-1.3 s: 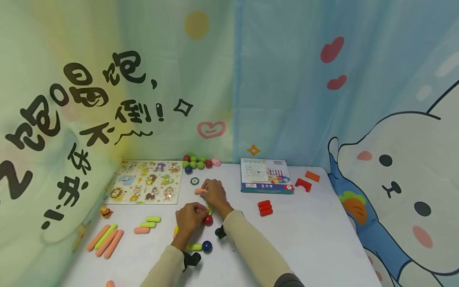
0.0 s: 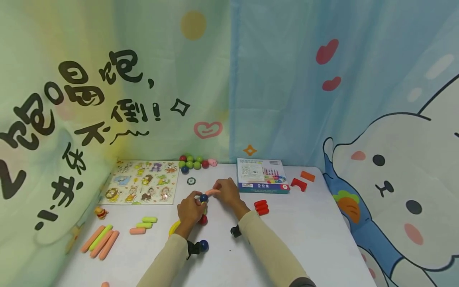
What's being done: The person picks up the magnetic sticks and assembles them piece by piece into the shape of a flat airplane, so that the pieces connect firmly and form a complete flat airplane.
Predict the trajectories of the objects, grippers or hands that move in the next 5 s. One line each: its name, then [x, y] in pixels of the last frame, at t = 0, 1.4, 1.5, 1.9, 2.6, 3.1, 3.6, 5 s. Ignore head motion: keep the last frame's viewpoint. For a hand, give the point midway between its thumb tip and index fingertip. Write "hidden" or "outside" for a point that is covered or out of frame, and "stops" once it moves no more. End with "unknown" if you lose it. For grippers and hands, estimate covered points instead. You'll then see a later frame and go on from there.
red magnetic ball: [205, 164] [204, 166] [206, 169] [212, 181] [223, 194] stops
long pink magnetic stick: [109, 246] [109, 246] [109, 246] [109, 246] [109, 246] [109, 246] [109, 246] [223, 205]
left hand: [210, 196] [210, 197] [210, 198] [212, 194] [213, 194] [213, 195] [169, 208] [227, 204]
right hand: [218, 189] [210, 173] [210, 176] [215, 180] [227, 192] stops

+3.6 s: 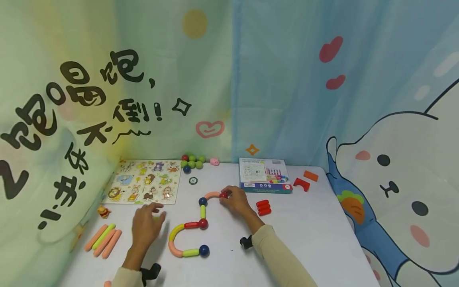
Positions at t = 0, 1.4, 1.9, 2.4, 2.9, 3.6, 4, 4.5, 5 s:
long pink magnetic stick: [112, 244] [224, 205] [223, 205] [222, 209] stops
blue magnetic ball: [187, 169] [187, 169] [187, 169] [187, 169] [187, 169] [187, 169] [187, 169] [188, 169] [190, 179]
left hand: [171, 208] [229, 204] [229, 202] [205, 221] [196, 217] [185, 218] [191, 202] [196, 171] [199, 179]

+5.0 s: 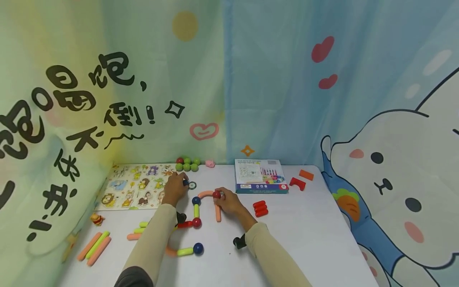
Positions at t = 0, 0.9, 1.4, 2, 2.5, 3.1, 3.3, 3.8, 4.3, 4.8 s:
magnetic stick and ball assembly: [190, 224] [185, 224] [186, 224] [192, 223] [192, 223] [196, 221] [196, 220] [195, 221] [193, 221] [194, 216]
blue magnetic ball: [185, 182] [216, 221] [220, 222] [220, 223] [220, 224] [220, 223] [219, 220] [217, 219] [217, 218] [219, 211]
short lime magnetic stick: [143, 224] [143, 224] [143, 224] [148, 223] [165, 213] [210, 220] [207, 220] [207, 222] [207, 216] [207, 216]
left hand: [195, 181] [224, 218] [226, 217] [161, 220] [174, 213] [215, 215] [213, 217] [213, 217] [201, 245] [201, 238]
right hand: [221, 194] [224, 195] [224, 197] [225, 201] [224, 203] [224, 217] [222, 216] [220, 215] [218, 218] [219, 211]

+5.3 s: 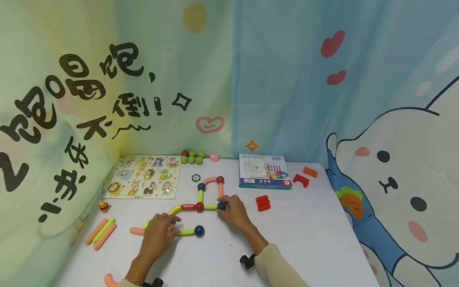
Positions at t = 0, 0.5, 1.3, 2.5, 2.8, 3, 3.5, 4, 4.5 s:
short lime magnetic stick: [146, 226] [152, 221] [189, 243] [197, 249] stops
green magnetic ball: [199, 160] [199, 160] [199, 160] [199, 160] [199, 160] [199, 160] [200, 161] [201, 163] [204, 170]
left hand: [188, 224] [162, 219] [197, 239] [198, 234] [196, 193] [202, 173] [208, 161] [209, 162] [212, 171]
right hand: [224, 204] [215, 211] [203, 231] stops

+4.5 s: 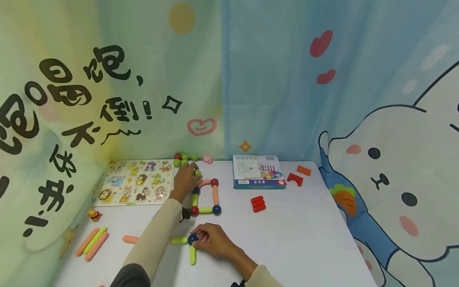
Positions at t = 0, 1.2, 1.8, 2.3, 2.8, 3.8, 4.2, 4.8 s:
green magnetic ball: [197, 173] [191, 268] [194, 267] [194, 267] [194, 267] hidden hidden [195, 266]
curved pink magnetic stick: outside outside outside outside [130, 286] [173, 270] [170, 273] [215, 263]
left hand: [205, 173] [200, 262] [179, 248] [131, 248] unknown
right hand: [199, 236] [196, 237] [197, 236] [198, 236] [198, 235] [182, 266] [179, 268] [218, 261]

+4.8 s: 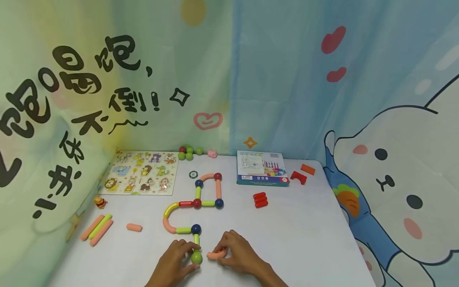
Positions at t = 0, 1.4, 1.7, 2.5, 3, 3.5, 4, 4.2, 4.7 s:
curved pink magnetic stick: [217, 255] [208, 263] [208, 263] [208, 263] [208, 262] [209, 263] [212, 261] [211, 261] [211, 264]
green magnetic ball: [189, 156] [189, 156] [189, 156] [193, 170] [216, 214] [214, 223] [219, 233] [219, 249] [220, 255]
left hand: [206, 253] [196, 177] [199, 160] [203, 171] [226, 212] [218, 234] [220, 255] [220, 255] [219, 260]
right hand: [220, 253] [212, 259] [213, 260] [213, 260] [213, 259] [224, 224] [222, 231] [223, 243] [224, 252]

